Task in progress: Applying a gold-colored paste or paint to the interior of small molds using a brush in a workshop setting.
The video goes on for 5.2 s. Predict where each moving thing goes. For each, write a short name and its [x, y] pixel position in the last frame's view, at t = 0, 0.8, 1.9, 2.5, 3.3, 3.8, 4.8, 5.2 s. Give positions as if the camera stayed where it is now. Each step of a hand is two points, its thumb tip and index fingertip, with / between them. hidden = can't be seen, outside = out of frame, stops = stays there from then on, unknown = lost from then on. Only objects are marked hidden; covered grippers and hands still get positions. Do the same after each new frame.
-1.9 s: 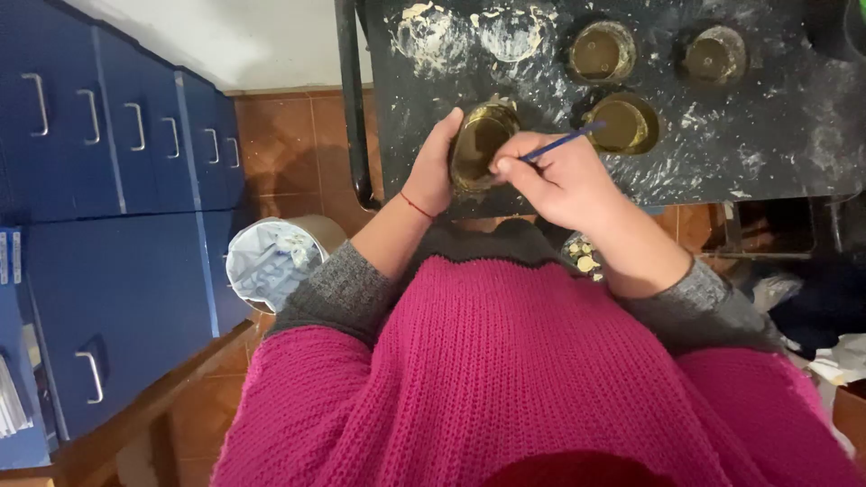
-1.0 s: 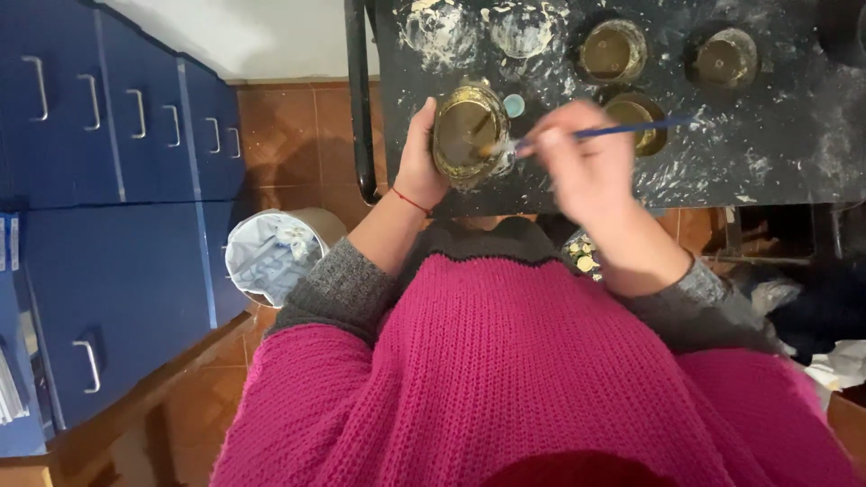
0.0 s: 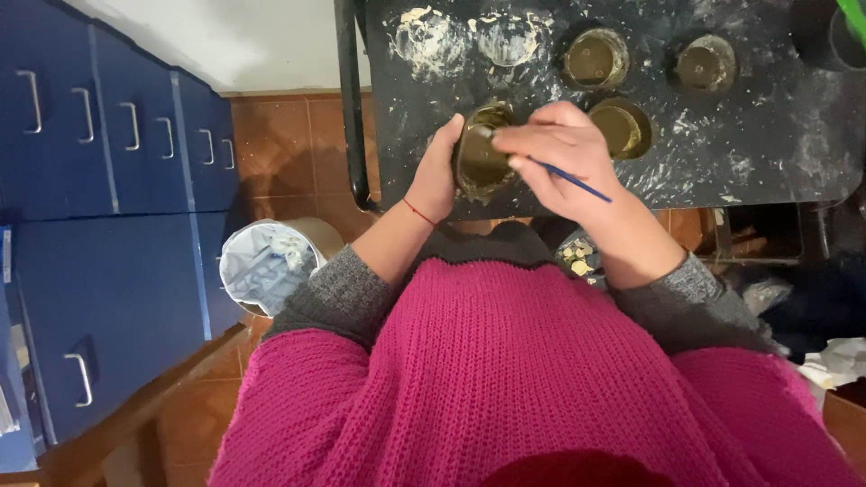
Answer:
blue-handled paintbrush: [544, 165] [552, 129] [571, 147] [580, 159] [609, 156] [564, 130] [532, 166] [561, 124]
small round gold-coated mold: [486, 150] [463, 122] [498, 118] [504, 125] [495, 127] [514, 141] [489, 200] [430, 135]
left hand: [454, 117]/[493, 124] [439, 130]/[442, 73] [513, 163]/[491, 74] [513, 174]/[492, 79] [511, 167]/[480, 86] [501, 199]/[483, 89] [452, 132]/[517, 149] [377, 120]/[443, 98]
right hand: [511, 160]/[504, 148] [536, 126]/[534, 119] [557, 138]/[566, 133] [560, 147]/[560, 147] [578, 139]/[574, 143] [515, 186]/[552, 131] [515, 226]/[524, 174] [536, 119]/[528, 100]

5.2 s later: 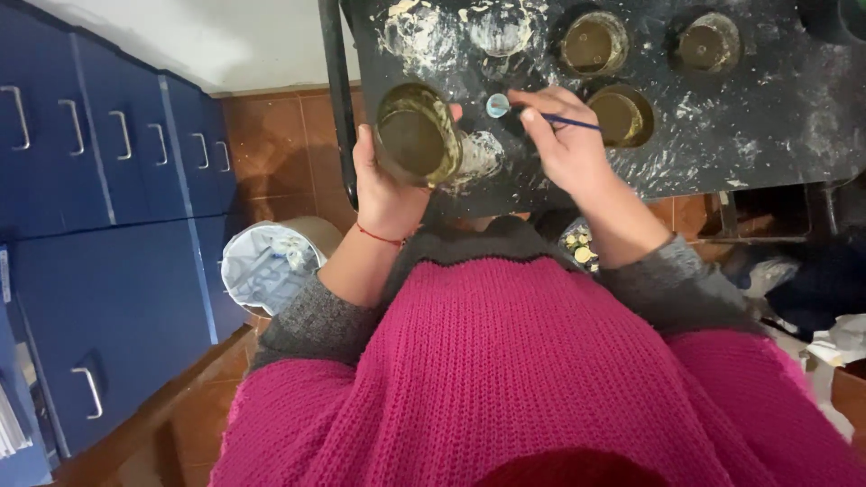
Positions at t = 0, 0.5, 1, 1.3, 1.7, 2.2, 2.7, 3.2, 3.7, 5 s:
blue-handled paintbrush: [549, 118] [546, 117] [534, 116] [528, 116] [537, 113] [541, 129] [549, 136] [548, 144] [540, 161] [531, 136]
small round gold-coated mold: [417, 135] [441, 131] [457, 131] [460, 130] [461, 130] [460, 125] [458, 122] [458, 123] [462, 127] [489, 145]
left hand: [361, 122]/[428, 97] [396, 134]/[435, 107] [421, 132]/[444, 95] [432, 132]/[452, 98] [438, 134]/[452, 96] [443, 140]/[449, 86] [448, 148]/[442, 81] [448, 146]/[441, 78] [452, 147]/[445, 81] [431, 155]/[458, 88]
right hand: [525, 114]/[515, 95] [525, 114]/[524, 109] [502, 107]/[497, 104] [500, 114]/[505, 117] [505, 111]/[512, 121] [503, 125]/[513, 132] [512, 131]/[520, 136] [512, 135]/[517, 137] [512, 155]/[515, 153] [493, 194]/[521, 127]

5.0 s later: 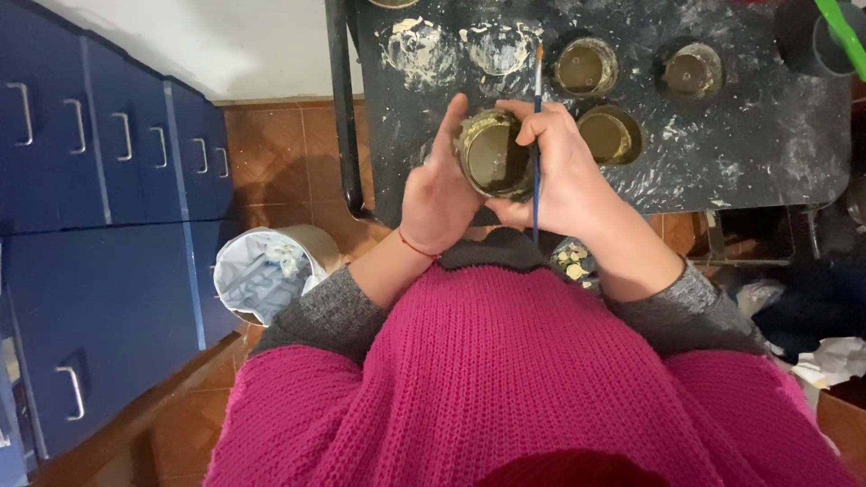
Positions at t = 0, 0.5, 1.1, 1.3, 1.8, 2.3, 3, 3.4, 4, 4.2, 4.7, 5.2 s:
blue-handled paintbrush: [537, 146] [559, 104] [539, 127] [544, 124] [531, 150] [547, 139] [550, 143] [560, 161] [559, 148] [607, 170] [576, 169] [713, 147]
small round gold-coated mold: [495, 153] [458, 165] [454, 144] [456, 145] [463, 150] [464, 157] [471, 155] [471, 152] [471, 149] [469, 147] [550, 173] [689, 151]
left hand: [439, 160]/[466, 97] [418, 135]/[483, 141] [410, 135]/[442, 106] [413, 133]/[444, 106] [418, 120]/[477, 121] [425, 126]/[476, 133] [446, 138]/[465, 112] [456, 151]/[467, 109] [461, 164]/[461, 104] [463, 172]/[457, 101] [531, 215]/[535, 137] [508, 199]/[518, 148]
right hand: [496, 201]/[528, 137] [532, 152]/[529, 104] [520, 124]/[516, 121] [522, 122]/[521, 119] [506, 146]/[502, 140] [514, 136]/[513, 140] [522, 141]/[525, 152] [524, 148]/[531, 160] [532, 146]/[532, 157] [557, 159]/[549, 167] [547, 215]/[570, 156] [682, 187]/[706, 140]

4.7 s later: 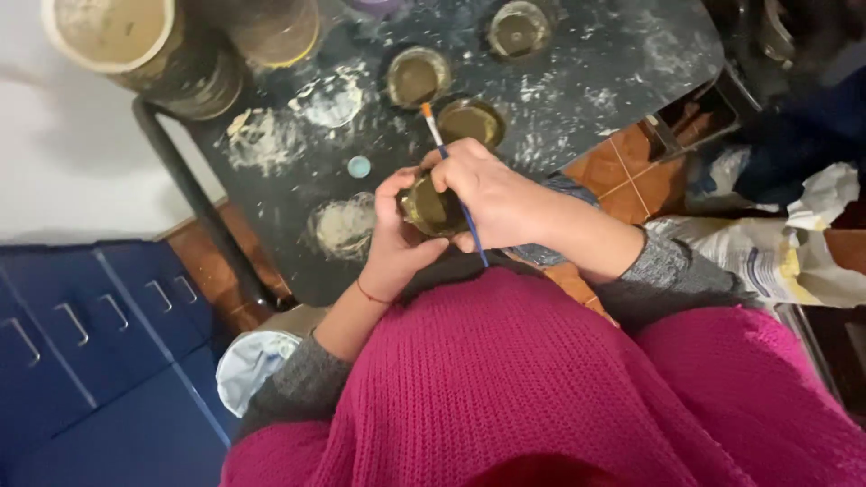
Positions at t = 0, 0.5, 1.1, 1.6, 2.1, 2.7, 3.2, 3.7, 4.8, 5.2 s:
blue-handled paintbrush: [456, 185] [581, 89] [431, 60] [411, 187] [452, 173] [450, 179] [467, 164] [441, 235] [442, 166] [447, 166]
small round gold-coated mold: [433, 203] [561, 104] [594, 102] stops
small round gold-coated mold: [418, 77] [418, 77] [428, 76] [377, 220] [344, 249] [370, 235] [377, 234] [394, 234] [369, 227] [373, 229]
left hand: [442, 242]/[408, 174] [423, 231]/[407, 184] [423, 248]/[410, 211] [358, 253]/[351, 165] [286, 251]/[338, 211] [319, 234]/[362, 202] [324, 226]/[370, 198] [349, 213]/[393, 198] [322, 217]/[357, 196] [327, 217]/[367, 195]
right hand: [457, 234]/[440, 181] [577, 135]/[570, 88] [447, 107]/[422, 63] [401, 263]/[386, 184] [436, 177]/[431, 173] [431, 179]/[427, 178] [445, 164]/[438, 163] [414, 254]/[420, 257] [425, 168]/[424, 168] [428, 166]/[426, 164]

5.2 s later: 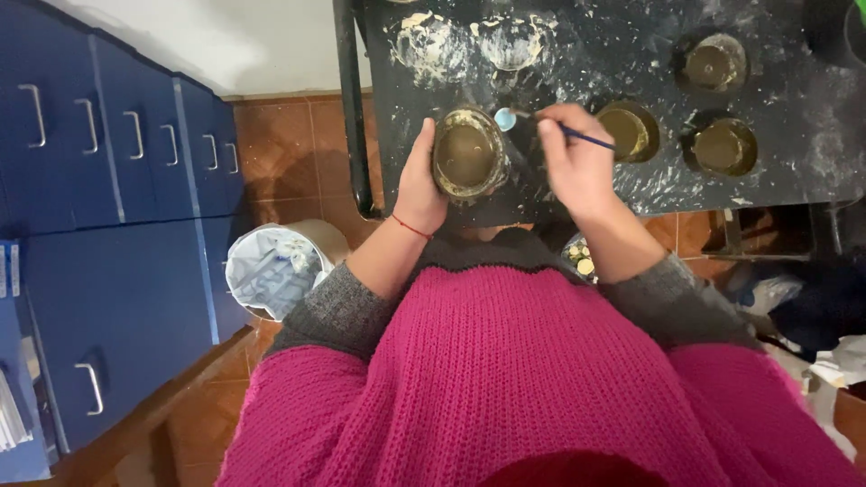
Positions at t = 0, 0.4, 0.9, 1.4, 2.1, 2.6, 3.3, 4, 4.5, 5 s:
blue-handled paintbrush: [563, 130] [543, 182] [542, 169] [551, 153] [548, 121] [530, 164] [536, 152] [544, 129] [552, 138] [564, 160]
small round gold-coated mold: [467, 153] [479, 157] [477, 153] [477, 152] [458, 144] [473, 148] [482, 148] [451, 141] [467, 132] [477, 138]
left hand: [426, 122]/[472, 121] [442, 123]/[486, 128] [442, 122]/[481, 117] [441, 121]/[480, 113] [415, 115]/[460, 110] [431, 116]/[481, 100] [442, 120]/[484, 128] [410, 128]/[434, 93] [468, 172]/[444, 82] [481, 184]/[458, 89]
right hand: [546, 121]/[543, 119] [520, 166]/[519, 162] [511, 168]/[517, 185] [520, 157]/[511, 171] [528, 116]/[528, 115] [497, 159]/[510, 165] [495, 159]/[489, 171] [525, 124]/[524, 122] [535, 133]/[526, 131] [527, 146]/[539, 159]

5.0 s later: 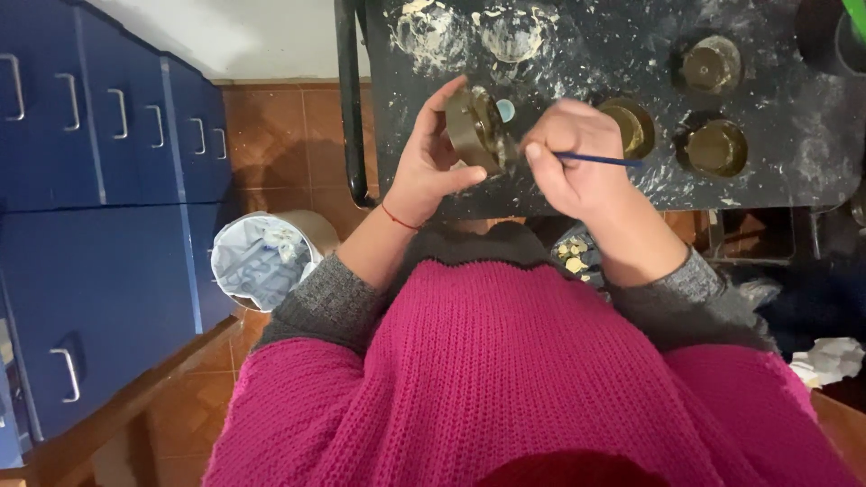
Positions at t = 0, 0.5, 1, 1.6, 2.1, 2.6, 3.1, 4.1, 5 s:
blue-handled paintbrush: [566, 156] [573, 151] [596, 137] [528, 123] [525, 130] [546, 121] [560, 110] [545, 149] [573, 154]
small round gold-coated mold: [478, 131] [478, 128] [476, 128] [492, 148] [469, 175] [454, 130] [460, 132] [469, 137] [471, 141]
left hand: [481, 177]/[460, 80] [490, 177]/[463, 88] [491, 174]/[459, 91] [515, 192]/[460, 93] [425, 168]/[479, 131] [440, 164]/[433, 94] [446, 163]/[446, 100] [467, 171]/[459, 98] [484, 196]/[457, 93]
right hand: [529, 141]/[541, 154] [541, 135]/[543, 149] [551, 120]/[547, 135] [493, 189]/[514, 130] [508, 190]/[491, 135] [529, 117]/[526, 116] [562, 100]/[551, 106] [520, 128]/[520, 137] [540, 138]/[539, 151]

